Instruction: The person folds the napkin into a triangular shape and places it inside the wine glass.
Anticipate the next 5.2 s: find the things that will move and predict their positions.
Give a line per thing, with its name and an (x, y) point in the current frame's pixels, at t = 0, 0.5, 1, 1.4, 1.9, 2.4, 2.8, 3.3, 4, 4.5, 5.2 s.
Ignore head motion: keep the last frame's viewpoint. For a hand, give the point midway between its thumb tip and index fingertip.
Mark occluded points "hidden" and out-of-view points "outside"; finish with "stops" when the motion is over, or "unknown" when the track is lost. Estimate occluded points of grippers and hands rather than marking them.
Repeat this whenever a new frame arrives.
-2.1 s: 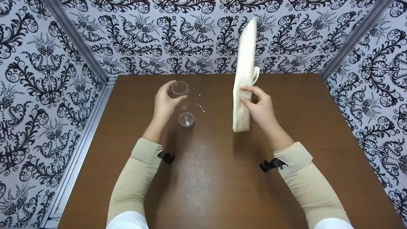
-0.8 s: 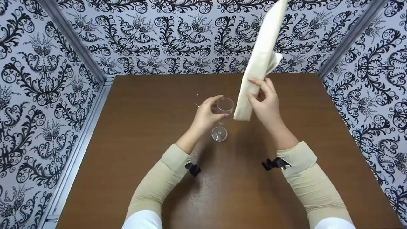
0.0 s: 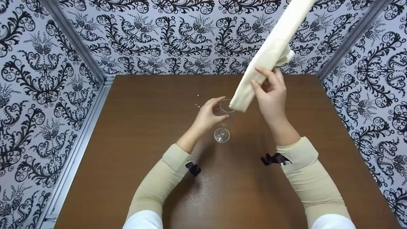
folded cream cloth napkin: (268, 57) (259, 54) (251, 53) (249, 54) (243, 55) (241, 56) (239, 57) (238, 58) (236, 61) (236, 62) (239, 66)
right hand: (255, 77) (243, 78) (238, 81) (238, 82) (234, 85) (233, 86) (231, 87) (231, 87) (230, 90) stops

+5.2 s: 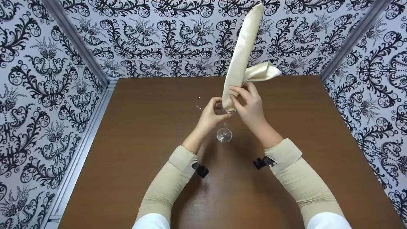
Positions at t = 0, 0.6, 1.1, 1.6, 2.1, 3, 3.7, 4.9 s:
folded cream cloth napkin: (238, 68) (239, 69) (239, 72) (236, 72) (233, 72) (232, 78) (236, 78) (231, 78)

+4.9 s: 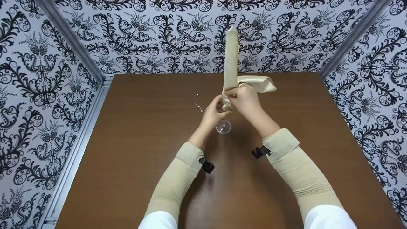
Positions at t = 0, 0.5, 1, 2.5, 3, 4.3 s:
folded cream cloth napkin: (231, 76) (234, 76) (230, 74) (227, 71) (225, 71) (215, 83)
left hand: (230, 106) (225, 108) (226, 103) (225, 80) (224, 75) (205, 87)
right hand: (227, 96) (226, 93) (226, 92) (226, 92) (228, 91) (241, 98)

